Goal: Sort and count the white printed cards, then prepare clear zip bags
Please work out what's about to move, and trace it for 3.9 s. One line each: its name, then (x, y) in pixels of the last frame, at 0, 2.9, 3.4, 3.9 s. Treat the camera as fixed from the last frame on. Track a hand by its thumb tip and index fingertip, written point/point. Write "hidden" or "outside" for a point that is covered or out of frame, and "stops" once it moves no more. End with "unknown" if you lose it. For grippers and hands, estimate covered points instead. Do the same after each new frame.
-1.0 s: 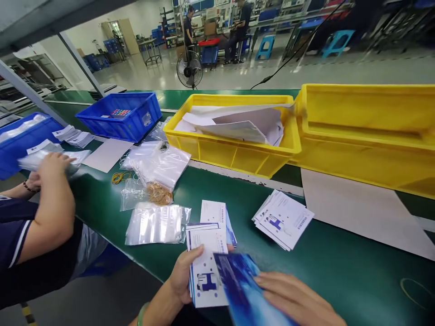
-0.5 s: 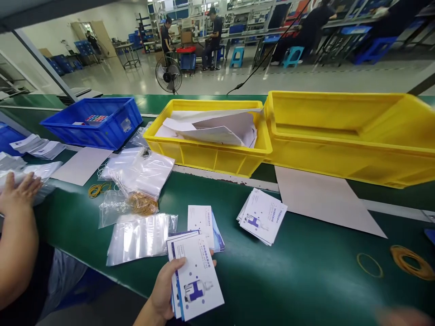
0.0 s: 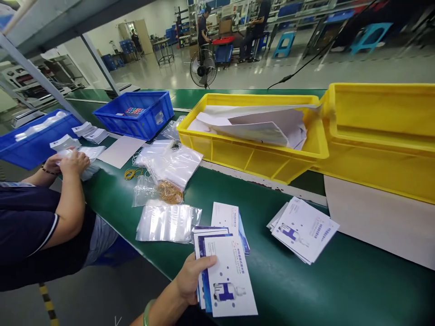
handful of white and blue printed cards: (225, 273) (229, 267) (221, 257) hidden
left hand: (217, 257)/(227, 252) (220, 243)/(231, 248) (206, 227)/(237, 240) (220, 245)/(248, 262)
right hand: (270, 285)/(272, 256) (255, 251)/(254, 244) (241, 284)/(228, 257) (333, 228)/(330, 219)

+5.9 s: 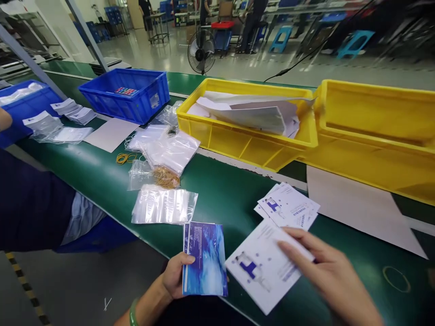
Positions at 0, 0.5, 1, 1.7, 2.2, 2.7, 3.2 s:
small stack of white and blue printed cards: (204, 259) (221, 233) (213, 218) (172, 210) (163, 208) (169, 206) (160, 193)
left hand: (195, 259)/(220, 253) (209, 252)/(218, 242) (198, 233)/(213, 218) (173, 223)/(188, 215) (172, 217)/(184, 212) (175, 220)/(184, 215) (165, 208)/(179, 202)
right hand: (276, 238)/(270, 233) (248, 265)/(234, 242) (323, 220)/(330, 203) (228, 207)/(229, 203) (217, 237)/(205, 232) (203, 205)/(203, 193) (220, 183)/(226, 176)

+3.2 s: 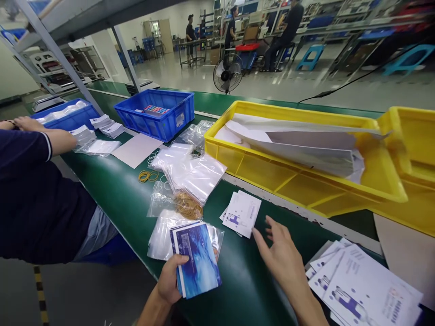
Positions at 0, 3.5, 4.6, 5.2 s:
small stack of white and blue printed cards: (196, 259) (195, 271) (217, 287) (250, 218)
left hand: (189, 257)/(205, 246) (196, 260)/(200, 253) (197, 273)/(228, 273) unknown
right hand: (256, 229)/(262, 218) (256, 281)/(248, 277) (246, 274)/(237, 264) (244, 196)/(245, 191)

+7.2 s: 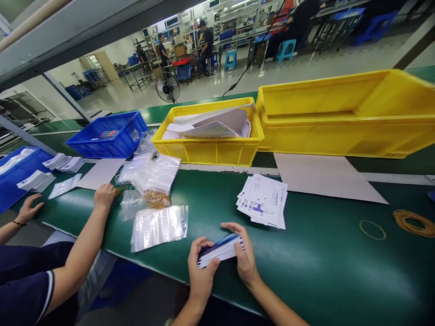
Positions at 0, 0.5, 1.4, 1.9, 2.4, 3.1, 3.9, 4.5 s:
large stack of white printed cards: (263, 200) (260, 201) (222, 282) (185, 312) (225, 233) (235, 228) (240, 238) (238, 234)
left hand: (218, 253)/(206, 240) (125, 187)/(121, 173) (179, 323)/(196, 291) outside/(172, 298) (219, 270)/(196, 214) (223, 243)/(206, 195) (228, 256)/(205, 200) (230, 249)/(206, 199)
right hand: (234, 238)/(225, 228) (244, 175)/(254, 172) (214, 258)/(225, 248) (180, 312)/(193, 276) (238, 254)/(236, 199) (256, 224)/(253, 194) (270, 215)/(253, 199) (252, 228)/(250, 198)

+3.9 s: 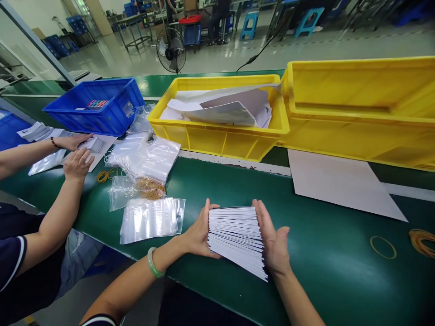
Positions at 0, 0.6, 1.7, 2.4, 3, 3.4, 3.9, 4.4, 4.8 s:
large stack of white printed cards: (236, 237) (235, 233) (236, 235) (235, 234) (234, 235) (232, 231) stops
left hand: (224, 261)/(206, 198) (227, 254)/(207, 198) (226, 263)/(206, 199) (226, 262)/(206, 198) (226, 262)/(205, 196) (221, 253)/(209, 197) (220, 259)/(205, 196) (202, 229)/(203, 197) (200, 234)/(203, 200)
right hand: (279, 224)/(259, 201) (261, 244)/(261, 204) (275, 228)/(253, 203) (276, 240)/(255, 208) (273, 241)/(253, 208) (267, 257)/(259, 210) (247, 252)/(257, 205) (234, 248)/(259, 208) (232, 249)/(257, 208)

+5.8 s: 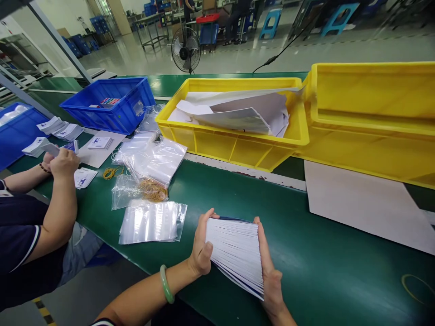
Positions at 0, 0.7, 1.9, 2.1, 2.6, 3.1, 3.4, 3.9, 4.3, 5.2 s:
right hand: (283, 268)/(262, 223) (299, 267)/(271, 223) (262, 313)/(270, 282) (262, 316)/(267, 285) (263, 313)/(264, 288) (264, 310)/(265, 283) (265, 307)/(265, 277) (265, 303)/(267, 272) (263, 301)/(265, 272) (264, 306)/(262, 278)

